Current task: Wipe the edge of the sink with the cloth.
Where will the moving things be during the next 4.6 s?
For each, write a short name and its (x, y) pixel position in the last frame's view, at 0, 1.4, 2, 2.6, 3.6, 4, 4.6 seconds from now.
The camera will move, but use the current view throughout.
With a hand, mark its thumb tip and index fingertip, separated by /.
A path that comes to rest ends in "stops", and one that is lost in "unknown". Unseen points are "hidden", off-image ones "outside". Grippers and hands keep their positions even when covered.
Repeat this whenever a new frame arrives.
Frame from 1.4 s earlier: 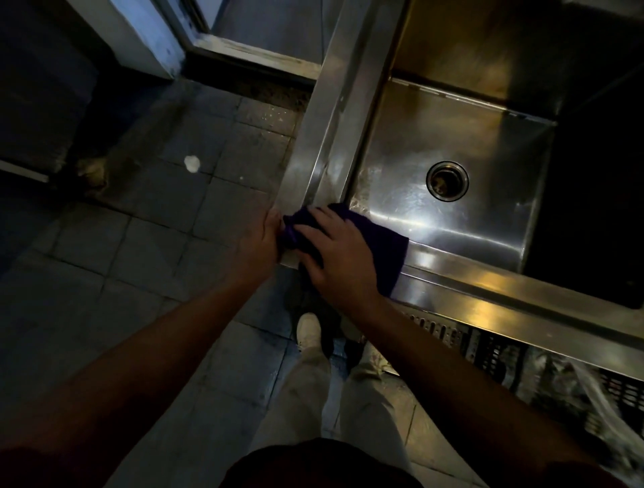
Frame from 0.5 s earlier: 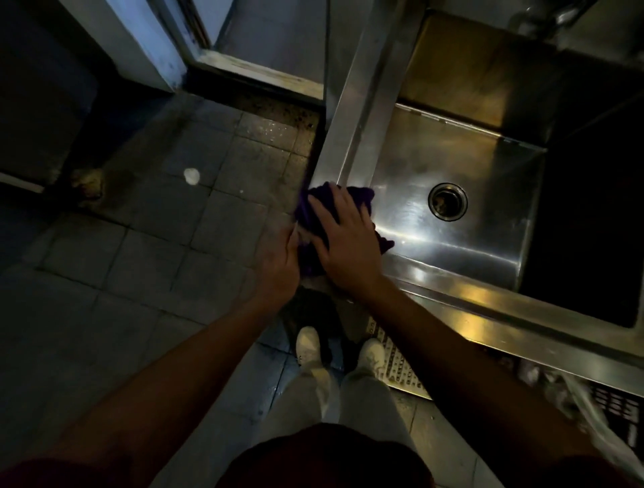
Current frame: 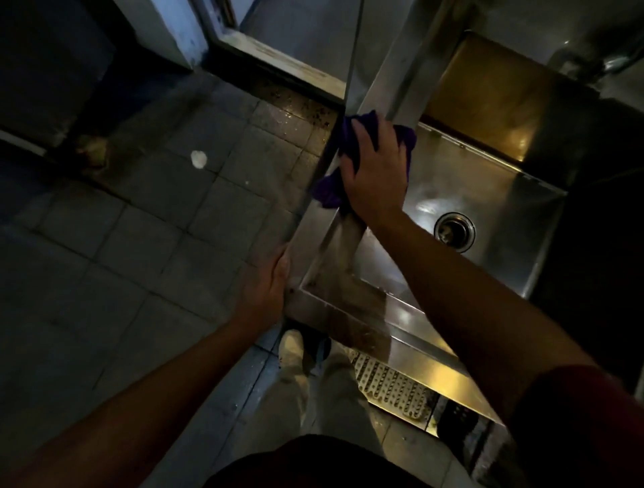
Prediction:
purple cloth: (367, 159) (357, 182) (391, 342) (409, 348) (572, 434) (442, 366) (492, 390)
left hand: (283, 259)/(290, 256) (283, 256)/(294, 250) (281, 262)/(286, 255) (281, 263)/(284, 262) (282, 262)/(282, 257) (279, 260)/(278, 263) (288, 268)/(283, 260)
right hand: (348, 153)/(361, 124) (339, 192)/(340, 166) (337, 380)/(337, 337) (329, 342)/(348, 306) (520, 403)/(544, 396) (360, 339)/(381, 314) (441, 385)/(461, 355)

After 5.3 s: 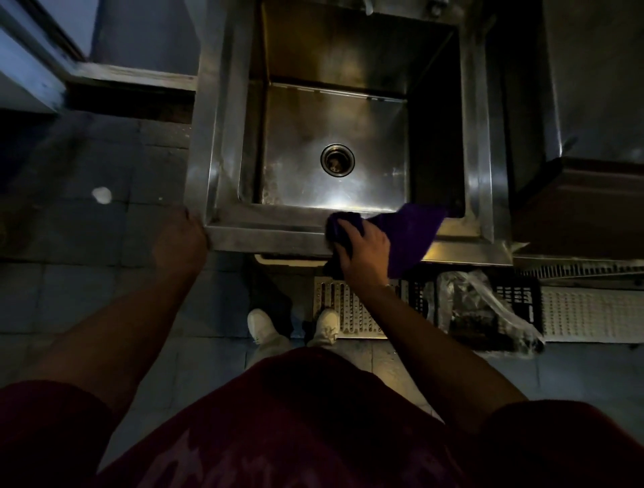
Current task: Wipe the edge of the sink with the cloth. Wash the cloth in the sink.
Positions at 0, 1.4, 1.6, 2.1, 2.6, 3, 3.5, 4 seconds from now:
purple cloth: (390, 239) (468, 241) (513, 203) (478, 225) (412, 230) (443, 212) (490, 227) (474, 177)
left hand: (191, 212)/(187, 218) (381, 247)/(367, 219) (338, 245)/(328, 216) (330, 243)/(320, 214) (373, 214)/(366, 201) (426, 200)/(415, 177) (483, 216)/(473, 183) (476, 151)/(445, 125)
right hand: (339, 245)/(345, 223) (478, 229)/(490, 218) (515, 209)/(534, 189) (461, 242)/(472, 223) (423, 233)/(425, 213) (483, 198)/(465, 174) (541, 217)/(494, 200) (508, 181)/(505, 150)

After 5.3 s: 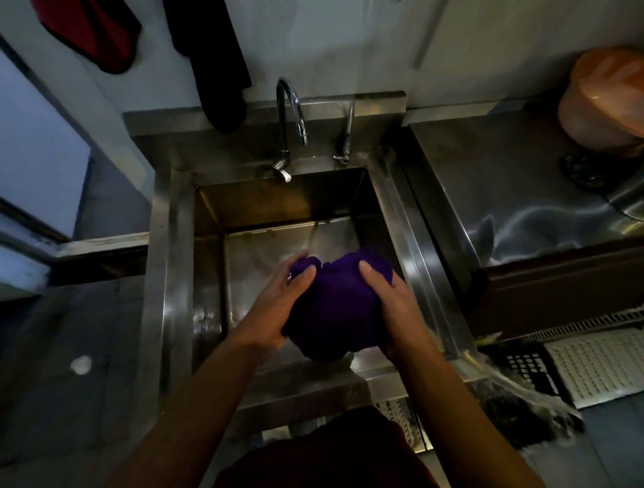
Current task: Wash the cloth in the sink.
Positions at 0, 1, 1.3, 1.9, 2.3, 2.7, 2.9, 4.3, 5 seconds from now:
purple cloth: (338, 304) (331, 231) (307, 233) (309, 240) (313, 239) (319, 255) (319, 257) (330, 238) (321, 258)
left hand: (314, 272)/(316, 249) (318, 228)/(311, 219) (296, 226)/(291, 218) (296, 233)/(291, 233) (302, 232)/(298, 231) (313, 246)/(313, 238) (311, 247)/(310, 243) (290, 225)/(307, 226) (307, 244)/(321, 246)
right hand: (356, 269)/(351, 262) (345, 213)/(340, 212) (321, 217)/(314, 219) (292, 189)/(278, 163) (273, 163)/(278, 163) (316, 206)/(321, 200) (328, 242)/(325, 259) (341, 222)/(338, 219) (316, 233)/(325, 236)

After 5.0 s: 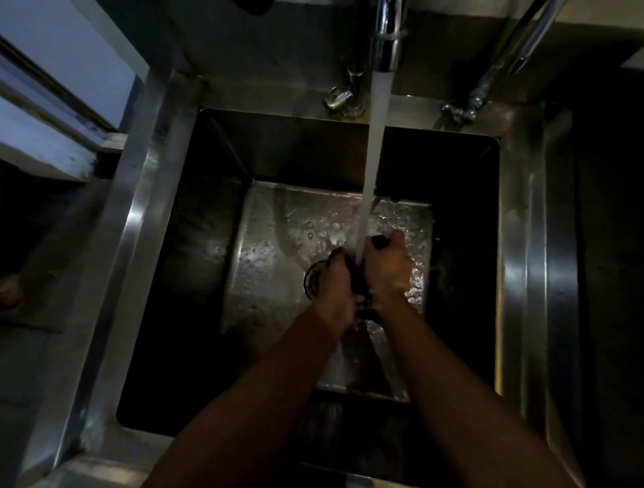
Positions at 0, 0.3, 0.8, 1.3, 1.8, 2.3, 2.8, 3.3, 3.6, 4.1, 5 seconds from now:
purple cloth: (362, 277) (365, 255) (370, 284) (375, 284) (364, 282) (363, 264) (355, 258) (380, 226) (369, 239) (344, 251) (355, 269)
left hand: (347, 250)/(367, 262) (344, 257)/(367, 266) (358, 252)/(377, 258) (385, 248)/(392, 253) (346, 218)/(349, 231) (326, 246)/(328, 259) (299, 268)/(296, 284) (361, 236)/(385, 241) (328, 186)/(357, 202) (351, 227)/(381, 237) (346, 207)/(373, 227)
right hand: (368, 235)/(380, 240) (351, 241)/(358, 249) (379, 229)/(377, 241) (382, 236)/(387, 249) (356, 239)/(353, 238) (389, 189)/(380, 219) (401, 175)/(389, 205) (444, 141)/(426, 179) (440, 185)/(413, 185) (368, 207)/(372, 213) (349, 229)/(350, 231)

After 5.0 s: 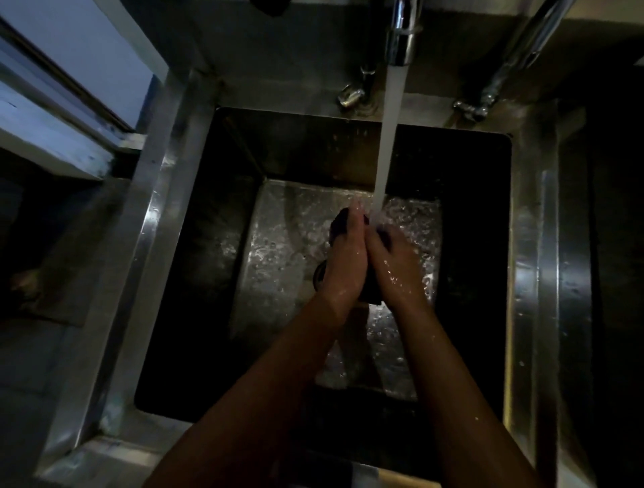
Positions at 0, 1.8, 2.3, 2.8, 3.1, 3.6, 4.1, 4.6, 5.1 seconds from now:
purple cloth: (366, 262) hidden hidden (371, 263) (373, 266) (351, 246) (361, 259) (378, 288) (380, 280)

